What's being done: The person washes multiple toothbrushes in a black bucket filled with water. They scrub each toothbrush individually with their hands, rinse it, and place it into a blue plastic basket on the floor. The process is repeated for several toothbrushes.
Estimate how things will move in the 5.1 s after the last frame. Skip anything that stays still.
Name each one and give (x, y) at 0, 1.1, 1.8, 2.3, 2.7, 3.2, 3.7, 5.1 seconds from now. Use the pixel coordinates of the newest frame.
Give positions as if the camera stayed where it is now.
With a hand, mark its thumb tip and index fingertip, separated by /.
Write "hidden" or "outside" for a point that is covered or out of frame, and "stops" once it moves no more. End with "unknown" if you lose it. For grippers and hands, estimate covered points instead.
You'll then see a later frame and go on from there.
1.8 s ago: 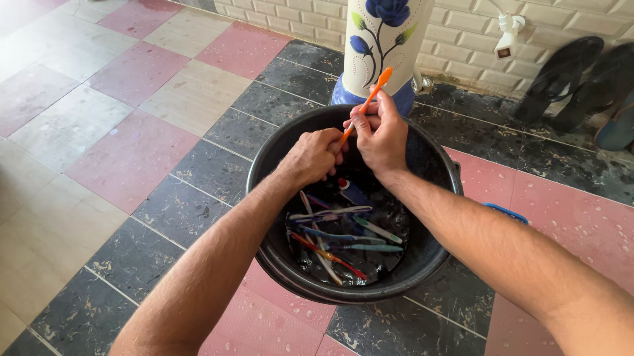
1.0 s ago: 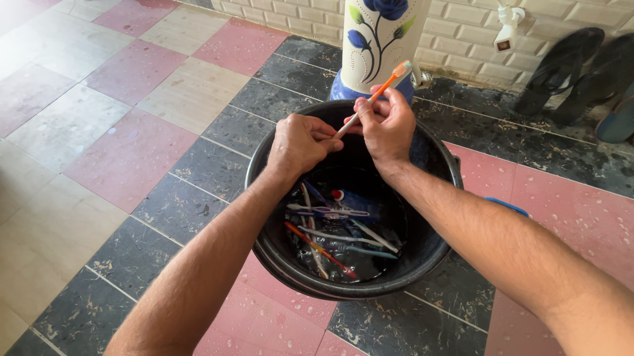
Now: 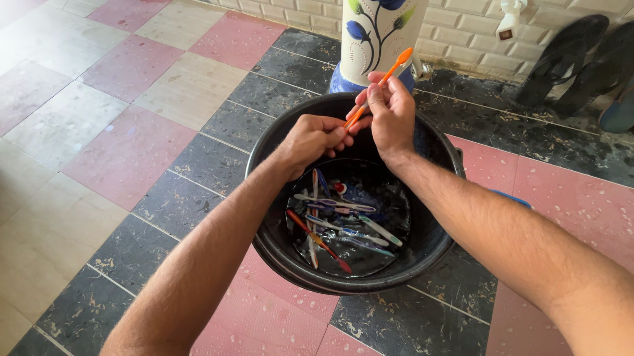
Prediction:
orange and white toothbrush: (376, 90) (376, 89) (361, 93) (340, 183) (356, 220) (333, 162) (341, 105) (346, 156)
left hand: (346, 129)/(353, 135) (344, 117)/(347, 116) (343, 125)/(333, 144) (326, 181)/(309, 179) (325, 174)/(308, 174) (309, 174)/(304, 166) (330, 148)/(321, 157) (320, 185)/(307, 181)
right hand: (373, 82)/(368, 80) (372, 81)/(369, 82) (350, 98)/(350, 96) (344, 208)/(342, 196) (349, 211)/(344, 203) (325, 166)/(327, 160) (325, 113)/(333, 105) (347, 171)/(348, 163)

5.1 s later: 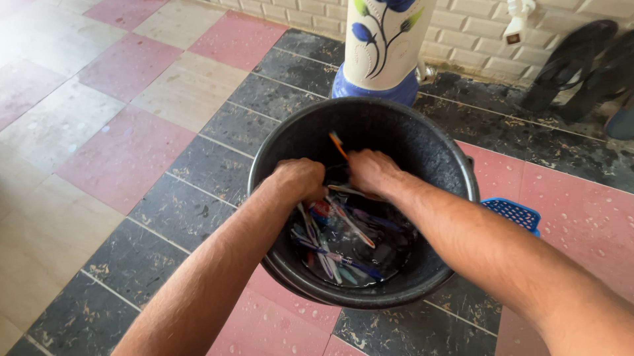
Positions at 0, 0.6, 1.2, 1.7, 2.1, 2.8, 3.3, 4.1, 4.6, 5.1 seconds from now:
orange and white toothbrush: (351, 164) (372, 231) (356, 208) (349, 119) (365, 106) (358, 117) (351, 133) (364, 237) (340, 190) (351, 157)
left hand: (325, 195)/(311, 190) (317, 196)/(312, 190) (308, 196)/(308, 192) (329, 175)/(329, 176) (344, 147)/(333, 176) (351, 136)/(338, 168) (339, 190)/(316, 174) (332, 178)/(318, 171) (314, 150)/(316, 126) (329, 126)/(323, 104)
right hand: (352, 180)/(352, 171) (356, 229)/(354, 227) (351, 209)/(351, 205) (342, 122)/(342, 113) (363, 102)/(357, 97) (354, 106)/(348, 109) (349, 122)/(346, 132) (348, 224)/(341, 219) (336, 179)/(325, 181) (341, 134)/(330, 157)

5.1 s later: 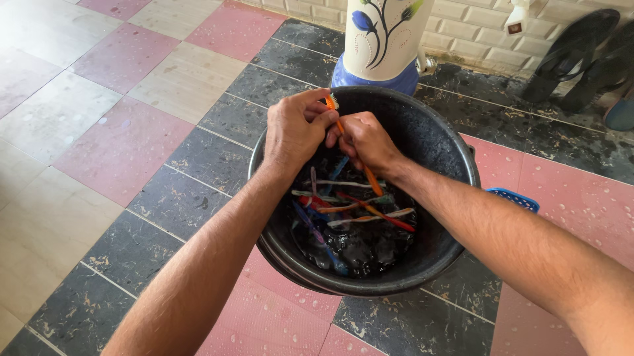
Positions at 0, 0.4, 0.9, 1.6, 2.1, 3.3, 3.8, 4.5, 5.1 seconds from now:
orange and white toothbrush: (355, 145) (354, 145) (355, 144) (355, 148) (361, 211) (357, 108) (372, 108) (381, 109) (374, 100)
left hand: (333, 113)/(326, 91) (323, 98)/(326, 91) (324, 95)/(326, 93) (321, 96)/(324, 100) (324, 168)/(317, 164) (334, 132)/(348, 128) (356, 131)/(355, 154) (359, 149)/(358, 150) (355, 134)/(355, 138)
right hand: (345, 122)/(334, 146) (345, 131)/(332, 148) (346, 133)/(336, 151) (339, 135)/(336, 152) (343, 207)/(344, 205) (357, 92)/(358, 79) (382, 81)/(369, 82) (398, 69)/(377, 90) (385, 76)/(368, 77)

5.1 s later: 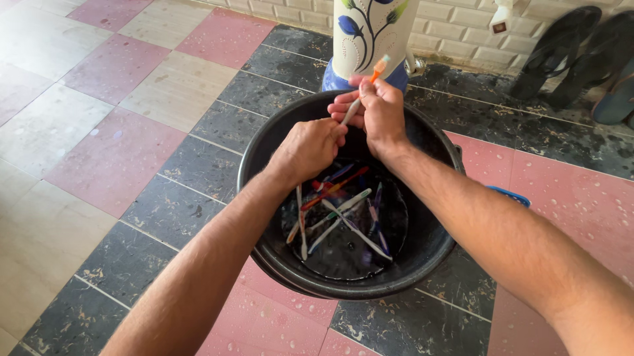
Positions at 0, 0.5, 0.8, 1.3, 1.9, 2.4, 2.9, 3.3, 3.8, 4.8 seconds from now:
orange and white toothbrush: (358, 102) (341, 148) (350, 215) (329, 173) (336, 143) (348, 100) outside (527, 11) (607, 53) (546, 172)
left hand: (340, 136)/(340, 140) (330, 182)/(318, 179) (316, 202)/(309, 194) (306, 148)/(300, 142) (319, 126)/(316, 124) (328, 112)/(325, 119) (320, 20)/(367, 64) (424, 55)/(411, 53) (538, 81)/(517, 79) (495, 171)/(490, 165)
right hand: (367, 78)/(351, 80) (325, 143)/(328, 138) (339, 223)/(340, 214) (321, 157)/(317, 153) (331, 125)/(329, 116) (344, 84)/(342, 79) outside outside (612, 33)/outside (546, 158)/(560, 126)

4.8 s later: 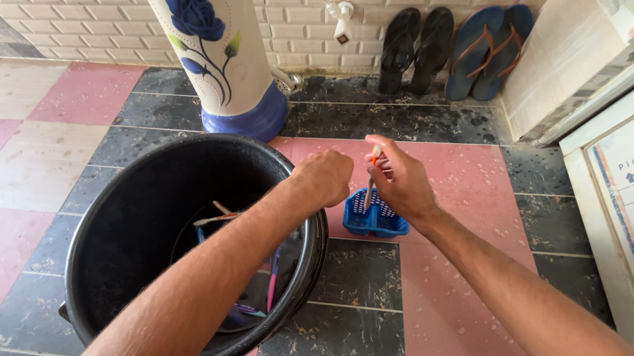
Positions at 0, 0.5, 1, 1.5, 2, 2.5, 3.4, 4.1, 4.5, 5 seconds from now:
orange and white toothbrush: (371, 179) (354, 195) (352, 198) (353, 198) (343, 195) stops
left hand: (340, 186)/(337, 180) (330, 209)/(334, 204) (330, 208)/(335, 201) (333, 210)/(335, 202) (335, 205)/(337, 201) (339, 181)/(342, 172) (220, 206)/(215, 201) (208, 262)/(209, 253) (210, 247)/(214, 237) (209, 207)/(219, 213)
right hand: (370, 166)/(370, 136) (351, 187)/(346, 162) (352, 184)/(346, 168) (356, 180)/(350, 167) (362, 179)/(355, 160) (368, 168)/(356, 145) (235, 193)/(212, 179) (243, 274)/(246, 270) (214, 235)/(215, 239) (158, 177)/(168, 167)

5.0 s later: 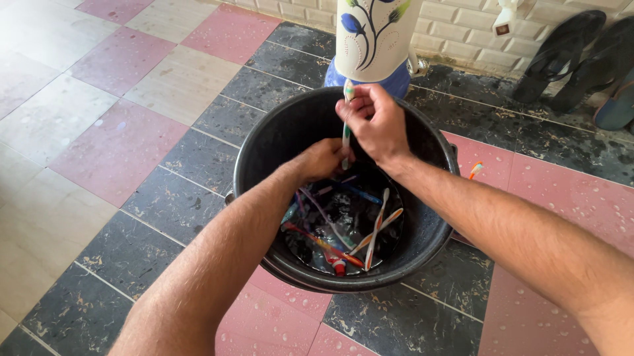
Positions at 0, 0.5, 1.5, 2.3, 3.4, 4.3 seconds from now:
white and green toothbrush: (347, 125) (376, 110) (365, 100) (360, 110) hidden (352, 110)
left hand: (347, 151)/(350, 160) (368, 141)/(371, 153) (365, 133)/(368, 146) (368, 145)/(373, 154) (318, 203)/(315, 196) (348, 151)/(354, 159)
right hand: (342, 104)/(349, 99) (370, 83)/(367, 107) (366, 85)/(355, 94) (353, 92)/(350, 109) (348, 193)/(349, 192) (347, 107)/(348, 99)

